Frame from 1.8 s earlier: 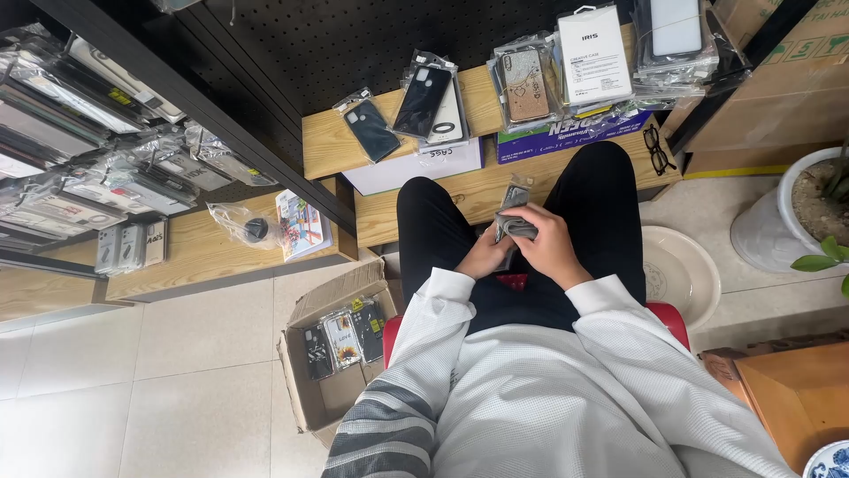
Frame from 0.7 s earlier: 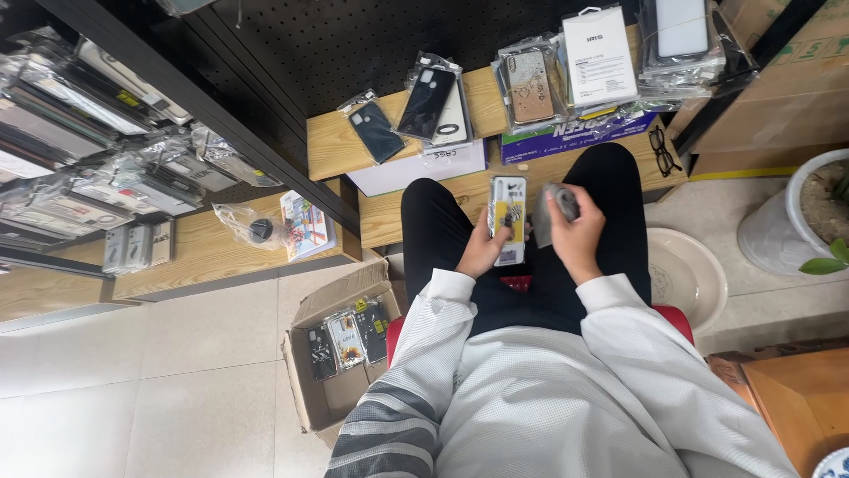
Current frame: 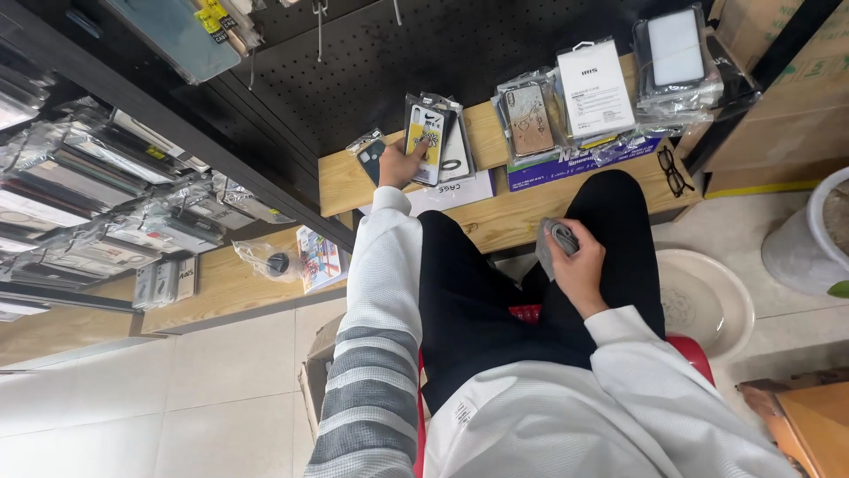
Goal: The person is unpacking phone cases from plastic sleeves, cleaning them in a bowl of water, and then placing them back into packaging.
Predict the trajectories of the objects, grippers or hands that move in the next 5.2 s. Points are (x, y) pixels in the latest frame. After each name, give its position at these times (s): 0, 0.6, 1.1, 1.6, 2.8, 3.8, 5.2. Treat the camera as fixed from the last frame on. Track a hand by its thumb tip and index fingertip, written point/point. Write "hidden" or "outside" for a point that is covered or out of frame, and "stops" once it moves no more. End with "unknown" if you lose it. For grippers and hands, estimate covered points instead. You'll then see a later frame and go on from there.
gray cleaning cloth: (556, 242) (552, 244) (553, 244) (554, 242) (525, 257) (522, 255) (535, 247)
dark teal phone case in sleeve: (370, 157) (370, 157) (370, 157) (377, 162) (504, 254) (504, 254) (511, 273)
left hand: (436, 144)/(426, 148) (429, 124)/(406, 131) (404, 136)/(391, 143) (393, 178)/(388, 187) (499, 271)/(497, 240) (501, 270)/(506, 242) (520, 276)/(532, 255)
right hand: (546, 231)/(550, 222) (543, 234)/(546, 224) (543, 234)/(546, 223) (544, 232)/(548, 221) (519, 263)/(507, 250) (517, 258)/(502, 246) (528, 249)/(517, 235)

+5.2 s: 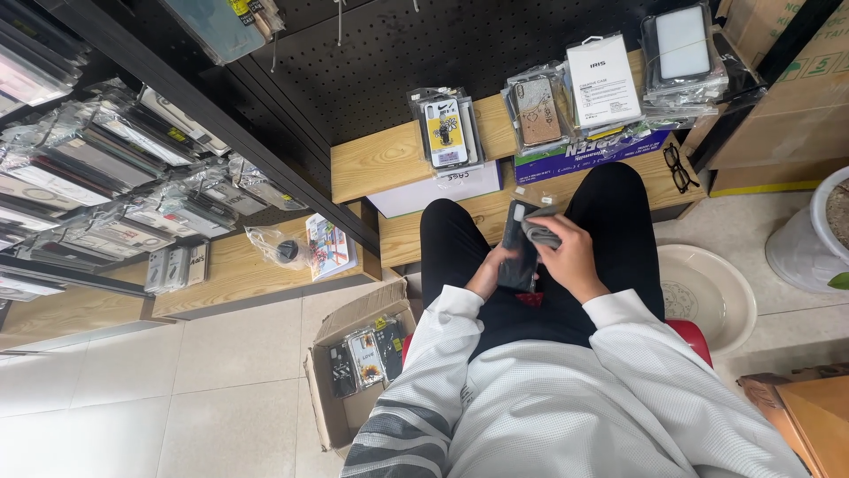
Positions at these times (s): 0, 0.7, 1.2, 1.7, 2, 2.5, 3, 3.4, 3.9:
gray cleaning cloth: (541, 230) (523, 244) (517, 250) (532, 236) (547, 232) (514, 257) (528, 240) (535, 236) (519, 247)
dark teal phone case in sleeve: (519, 246) (508, 235) (503, 232) (518, 243) (524, 253) (493, 232) (507, 229) (513, 229) (492, 220)
left hand: (526, 257)/(538, 238) (497, 231)/(516, 234) (493, 223)/(518, 232) (517, 237)/(534, 244) (527, 241)/(537, 237) (486, 221)/(496, 228) (513, 216)/(506, 211) (505, 222)/(503, 216) (482, 216)/(478, 205)
right hand: (534, 232)/(524, 218) (523, 249)/(507, 236) (514, 254)/(498, 245) (526, 242)/(515, 227) (545, 232)/(536, 216) (514, 263)/(497, 255) (528, 246)/(512, 233) (531, 238)/(519, 224) (517, 251)/(500, 241)

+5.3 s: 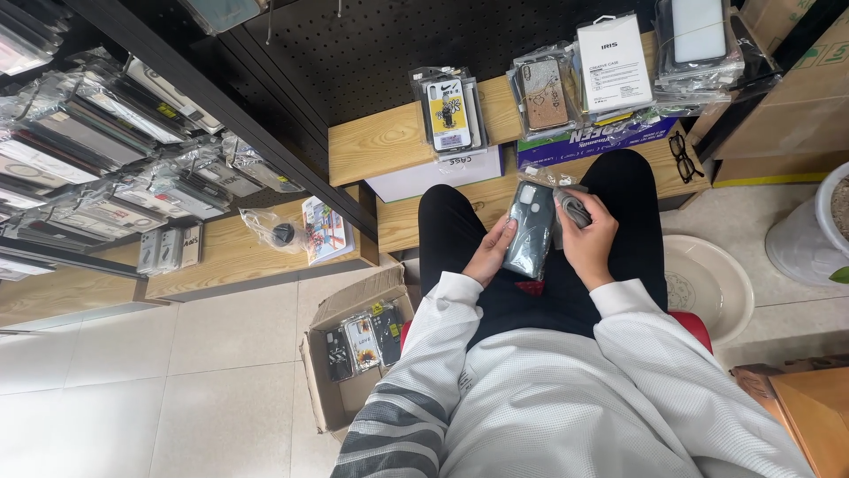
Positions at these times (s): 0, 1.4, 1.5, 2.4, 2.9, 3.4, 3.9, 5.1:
gray cleaning cloth: (570, 210) (553, 216) (547, 220) (551, 221) (548, 219) (529, 235) (519, 239) (556, 215)
dark teal phone case in sleeve: (529, 227) (514, 220) (507, 217) (527, 238) (528, 238) (524, 230) (509, 213) (515, 221)
left hand: (517, 220)/(521, 205) (518, 231)/(506, 205) (514, 226)/(505, 200) (522, 223)/(535, 224) (537, 223)/(540, 214) (502, 202)/(517, 214) (496, 213)/(499, 205) (495, 212)/(513, 217)
right hand: (557, 200)/(561, 189) (532, 218)/(535, 205) (527, 221)/(527, 207) (538, 217)/(534, 204) (538, 217)/(531, 204) (518, 238)/(509, 225) (515, 242)/(502, 232) (540, 209)/(542, 198)

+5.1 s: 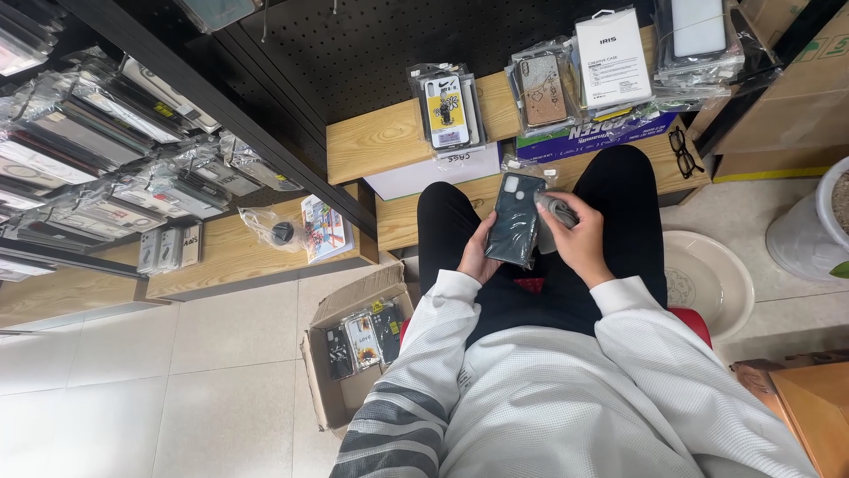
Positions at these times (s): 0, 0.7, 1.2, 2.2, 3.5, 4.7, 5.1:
gray cleaning cloth: (556, 212) (570, 206) (571, 206) (535, 230) (564, 210) (675, 269) (675, 269)
dark teal phone case in sleeve: (515, 218) (533, 221) (536, 232) (520, 212) (482, 203) (528, 228) (471, 147)
left hand: (495, 209)/(512, 214) (521, 224)/(528, 211) (531, 232)/(540, 225) (511, 213)/(514, 204) (470, 203)/(464, 192) (512, 227)/(509, 216) (467, 154)/(459, 143)
right hand: (540, 206)/(541, 195) (554, 201)/(557, 190) (556, 196)/(559, 185) (527, 233)/(517, 218) (551, 199)/(556, 190) (704, 272)/(705, 268) (638, 137)/(634, 134)

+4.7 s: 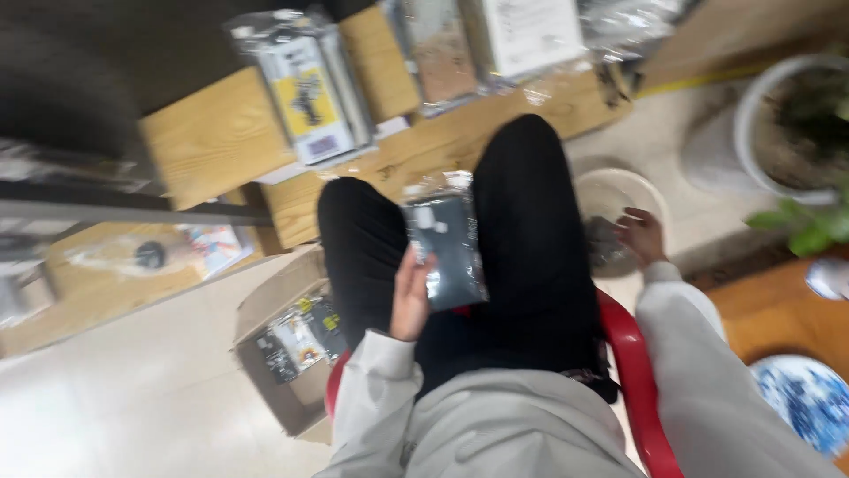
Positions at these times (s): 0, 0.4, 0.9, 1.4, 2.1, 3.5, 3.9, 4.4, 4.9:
dark teal phone case in sleeve: (446, 250) (346, 197) (271, 96) (282, 88) (292, 127) hidden hidden hidden hidden
stack of sleeved phone cases: (313, 96) (313, 96) (313, 96) (305, 83) (300, 98) (156, 342) (274, 363) (317, 316) (333, 306)
left hand: (426, 256)/(421, 234) (343, 213)/(328, 189) (271, 102)/(249, 101) (275, 82)/(278, 91) (291, 114)/(260, 89) (182, 342)/(149, 332) (279, 370)/(255, 382) (329, 326)/(301, 340) (348, 319)/(310, 332)
right hand: (624, 216)/(625, 209) (563, 133)/(557, 126) (300, 116)/(341, 84) (278, 124)/(318, 81) (312, 170)/(309, 76) (247, 305)/(194, 264) (262, 285)/(255, 269) (266, 281)/(265, 267) (268, 278)/(267, 265)

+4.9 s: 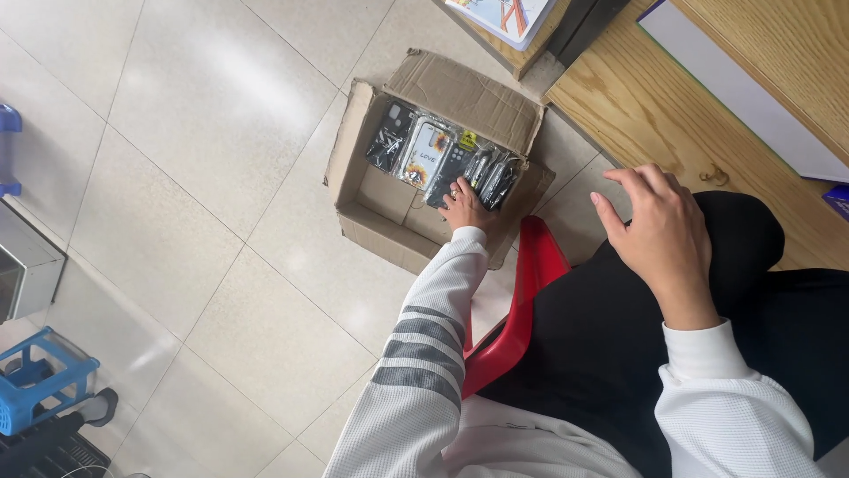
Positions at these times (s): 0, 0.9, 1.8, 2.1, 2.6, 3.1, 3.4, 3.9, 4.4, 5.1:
dark teal phone case in sleeve: hidden hidden (494, 308) (511, 277) (527, 275) (510, 335) (496, 380) (530, 357) (576, 435) (577, 411)
stack of sleeved phone cases: (492, 179) (464, 192) (532, 274) (551, 247) (567, 247) (667, 436) (566, 379) (567, 343) (614, 415) (614, 389)
thin yellow rubber band: hidden hidden hidden (741, 263) (733, 271) (728, 357) (724, 348) (760, 312) hidden hidden
left hand: (497, 214)/(459, 180) (477, 232)/(441, 199) (475, 300)/(513, 266) (503, 278)/(531, 249) (528, 274)/(555, 252) (575, 452)/(657, 468) (479, 406)/(526, 386) (555, 371)/(565, 310) (604, 433)/(636, 301) (607, 430)/(623, 343)
right hand: (598, 197)/(610, 180) (603, 187)/(608, 171) outside (755, 267)/(785, 244) (710, 299)/(722, 259) (821, 323)/(803, 304) (845, 344)/(766, 311) outside/(784, 291) outside/(642, 451) outside/(687, 471)

